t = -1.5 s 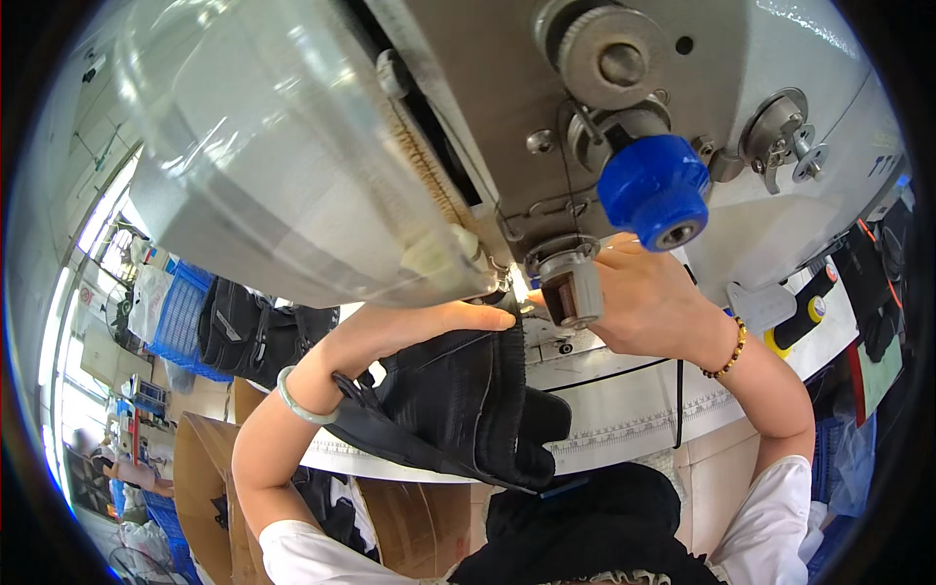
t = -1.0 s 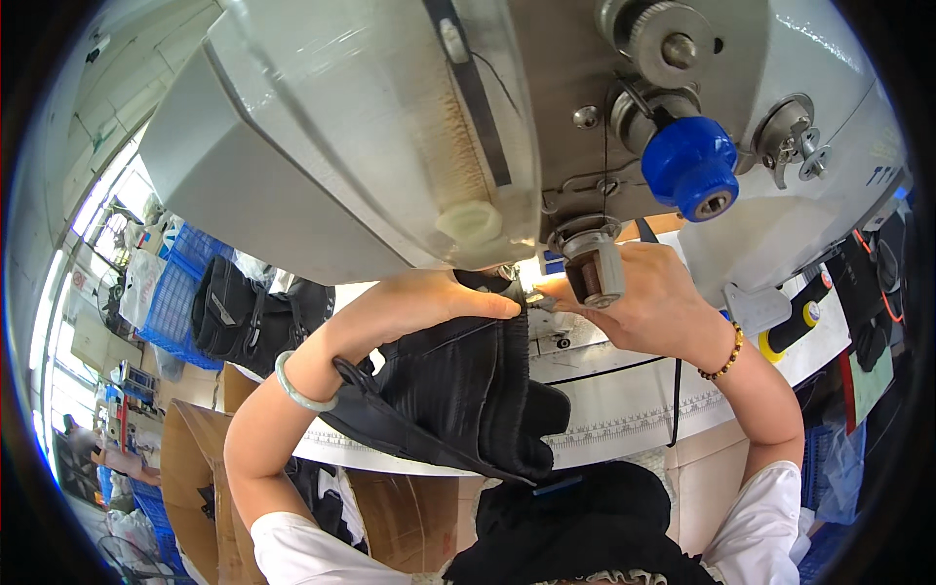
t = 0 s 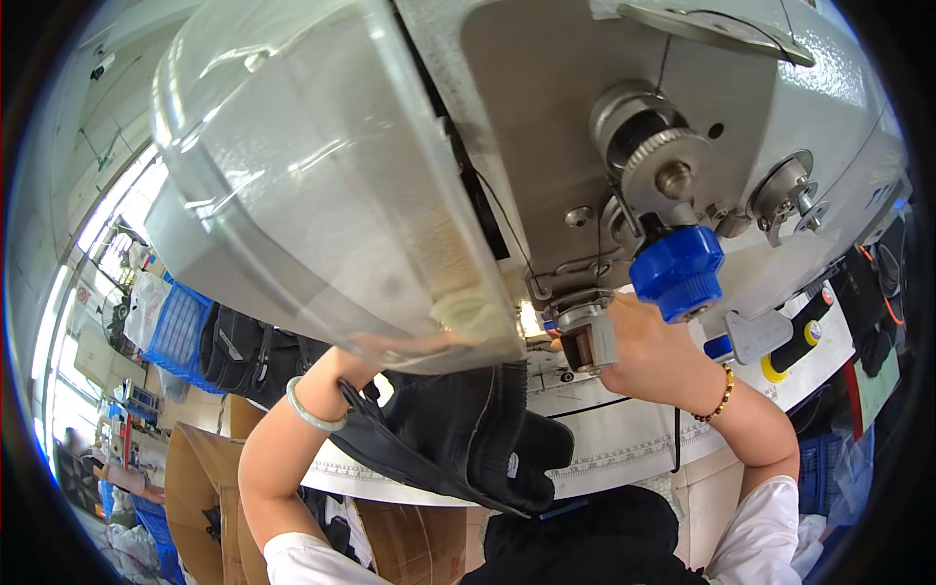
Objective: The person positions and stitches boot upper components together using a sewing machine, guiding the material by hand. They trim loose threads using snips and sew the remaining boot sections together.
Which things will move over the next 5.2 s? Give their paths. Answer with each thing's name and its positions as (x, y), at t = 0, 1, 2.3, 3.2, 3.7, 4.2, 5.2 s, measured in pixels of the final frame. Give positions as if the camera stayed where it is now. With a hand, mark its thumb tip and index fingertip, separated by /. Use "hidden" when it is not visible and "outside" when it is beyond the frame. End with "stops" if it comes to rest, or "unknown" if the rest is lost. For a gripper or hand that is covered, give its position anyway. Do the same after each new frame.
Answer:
black boot upper: (453, 427) (448, 425) (456, 415) (454, 408) (452, 418) (455, 406) (454, 409)
left hand: (455, 315)/(474, 299) (455, 333)/(481, 301) (461, 314)/(479, 293) (468, 340)/(491, 333) (446, 300)/(467, 301) (476, 294)/(509, 300) (457, 355)/(492, 327)
right hand: (569, 351)/(579, 337) (567, 357)/(571, 340) (588, 355)/(573, 337) (580, 349)/(584, 339) (579, 345)/(574, 331) (574, 348)/(579, 338) (564, 348)/(572, 339)

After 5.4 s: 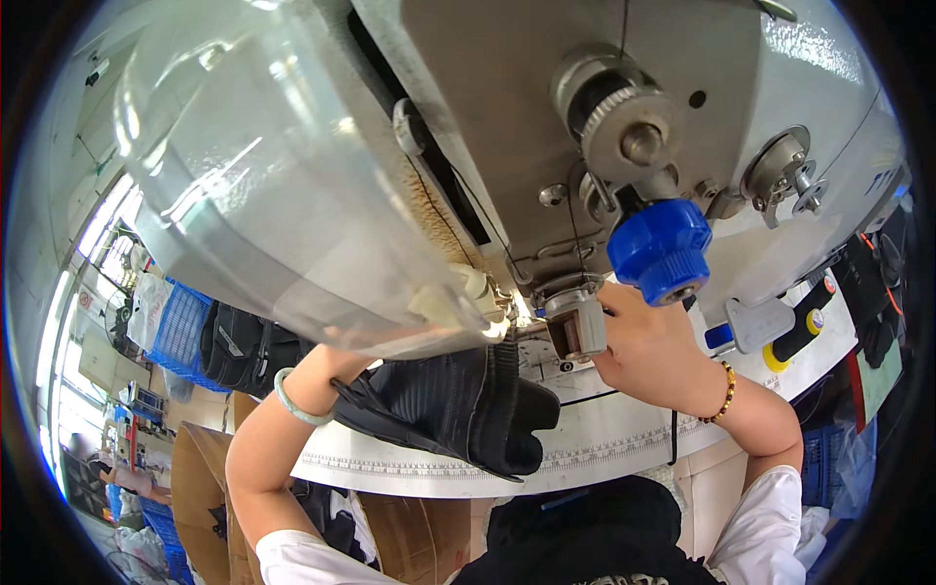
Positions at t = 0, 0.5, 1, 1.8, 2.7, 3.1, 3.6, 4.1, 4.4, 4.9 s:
blue-handled thread snips: hidden (536, 324) hidden hidden (566, 389) (538, 385) (554, 348) (536, 335) stops
left hand: (431, 325)/(464, 285) (341, 330)/(452, 280) (378, 255)/(459, 277) (453, 300)/(470, 278) (456, 334)/(482, 323) (457, 313)/(461, 277) (478, 329)/(487, 307) (457, 314)/(481, 301) (461, 310)/(485, 297) (439, 309)/(448, 273)
right hand: (571, 335)/(580, 324) (568, 334)/(580, 328) (581, 316)/(566, 305) (562, 343)/(562, 331) (564, 376)/(536, 334) (555, 380)/(518, 329) (558, 368)/(561, 323) (555, 347)/(552, 326) (556, 352)/(556, 331) (559, 347)/(560, 332)

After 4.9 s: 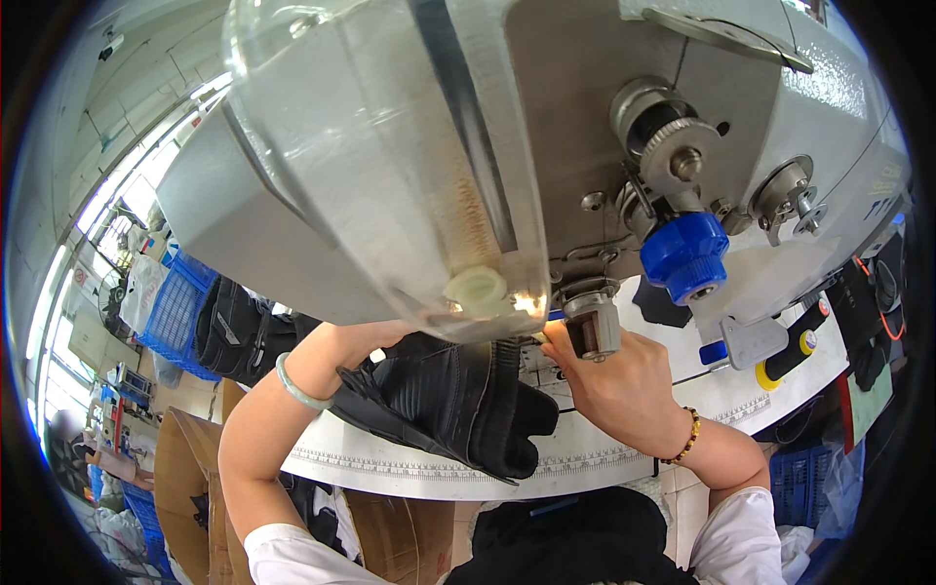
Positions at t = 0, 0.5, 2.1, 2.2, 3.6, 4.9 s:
black boot upper: (450, 401) (445, 394) (453, 419) (453, 418) (556, 438) (573, 431)
blue-handled thread snips: (538, 341) (534, 338) (545, 384) (544, 384) (660, 307) (640, 286)
left hand: (445, 309)/(455, 275) (442, 285)/(453, 254) (447, 321)/(458, 298) (441, 317)/(454, 293) (497, 338)/(501, 324) (512, 333)/(510, 327)
right hand: (561, 353)/(564, 339) (550, 354)/(550, 328) (511, 377)/(523, 364) (510, 379)/(522, 366) (636, 339)/(641, 339) (605, 313)/(613, 307)

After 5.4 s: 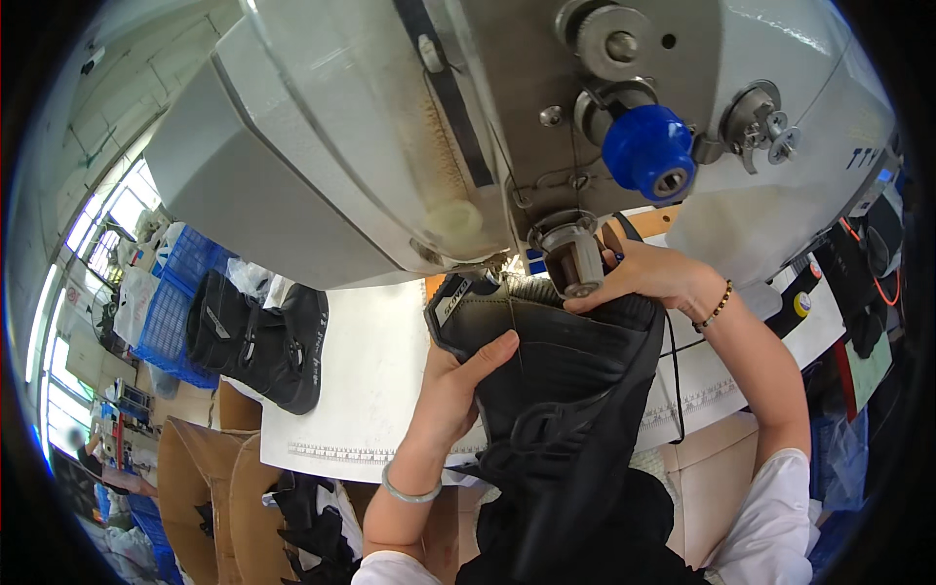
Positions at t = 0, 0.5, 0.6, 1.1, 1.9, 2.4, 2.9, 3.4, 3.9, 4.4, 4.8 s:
black boot upper: (559, 402) (553, 396) (553, 394) (556, 395) (559, 396) (551, 398) (550, 405) (546, 402) (540, 404) (508, 402) (490, 412)
blue-handled thread snips: (614, 250) (615, 255) (615, 253) (619, 246) hidden hidden hidden hidden hidden (614, 279) (612, 290)
left hand: (511, 336)/(512, 310) (508, 341)/(505, 314) (510, 342)/(505, 315) (516, 334)/(518, 321) (510, 332)/(516, 314) (512, 321)/(517, 304) (491, 332)/(509, 323) (487, 320)/(506, 315) (485, 311)/(503, 309) (470, 313)/(482, 294) (453, 320)/(460, 290)
right hand: (571, 302)/(575, 292) (571, 297)/(575, 278) (570, 297)/(574, 278) (573, 288)/(576, 270) (569, 283)/(580, 272) (567, 275)/(579, 258) (574, 273)/(585, 266) (571, 268)/(577, 261) (573, 270)/(579, 266) (575, 292)/(571, 303) (572, 300)/(567, 299)

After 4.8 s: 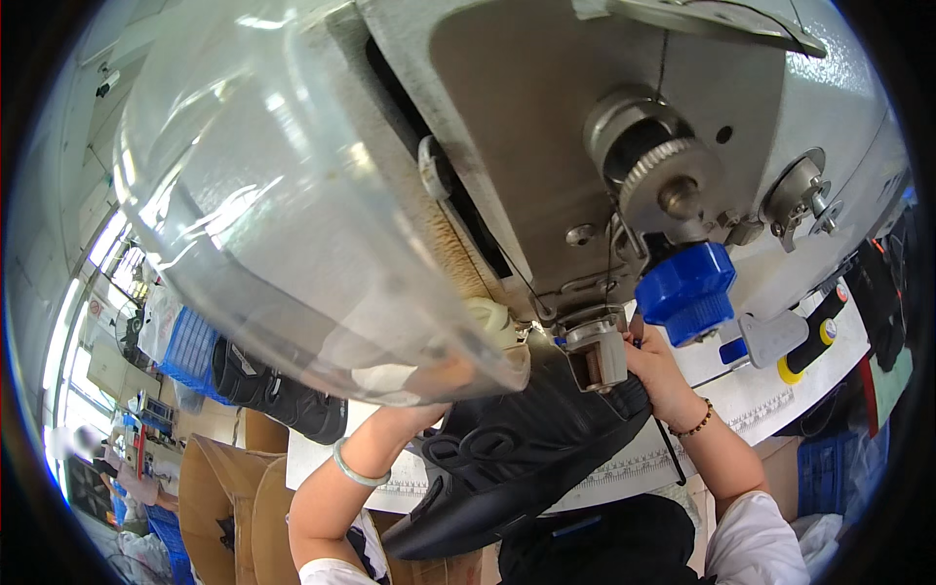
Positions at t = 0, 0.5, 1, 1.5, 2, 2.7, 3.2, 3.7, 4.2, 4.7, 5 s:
black boot upper: (512, 453) (487, 445) (483, 432) (483, 422) (467, 418) (471, 417) (465, 430) (466, 425) (486, 414) (489, 422) (488, 409)
blue-handled thread snips: (636, 333) (619, 370) (619, 375) (605, 386) (607, 376) (607, 378) (605, 385) (611, 390) (701, 399) stops
left hand: (477, 361)/(483, 330) (460, 341)/(467, 346) (456, 335)/(466, 301) (381, 296)/(390, 277) (539, 422)/(524, 381) (550, 405)/(538, 364) (551, 409)/(536, 372) (543, 404)/(534, 365) (557, 484)/(526, 464) (562, 484)/(532, 454) (482, 486)/(461, 471)
right hand: (595, 345)/(591, 343) (575, 369)/(572, 368) (572, 372)/(568, 372) (555, 390)/(559, 368) (547, 384)/(542, 373) (551, 383)/(549, 370) (551, 392)/(554, 376) (563, 392)/(562, 390) (640, 435)/(640, 395) (567, 444)/(543, 409) (586, 474)/(567, 455)

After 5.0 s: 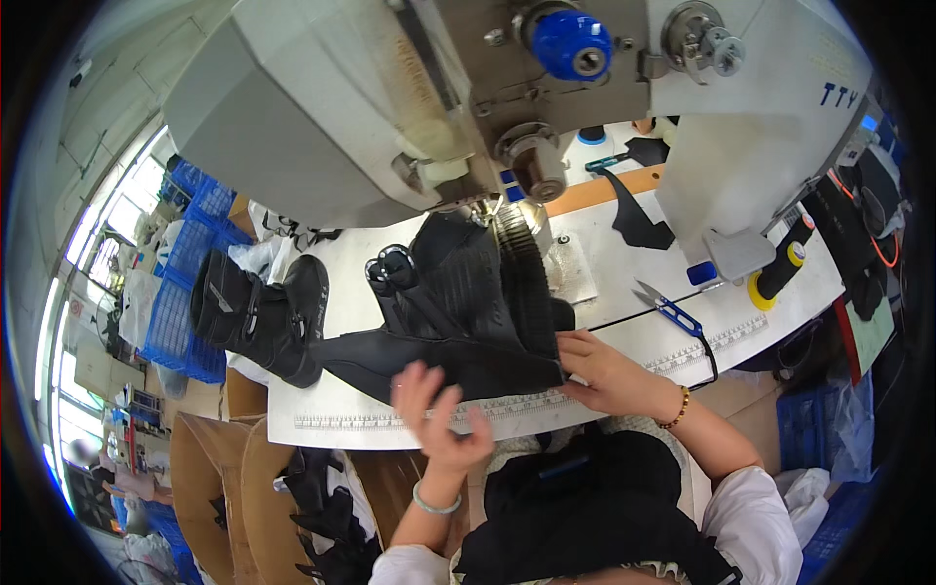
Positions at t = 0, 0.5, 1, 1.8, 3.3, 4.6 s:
black boot upper: (461, 322) (440, 332) (434, 338) (455, 340) (467, 328) (463, 372)
left hand: (459, 403)/(436, 382) (349, 375)/(364, 350) (336, 370)/(357, 349) (373, 383)/(394, 367) (503, 386)/(485, 357) (489, 439)/(478, 351)
right hand: (563, 389)/(543, 366) (538, 352)/(509, 323) (525, 361)/(509, 351) (471, 365)/(442, 352) (550, 400)/(537, 382) (563, 442)/(556, 432)

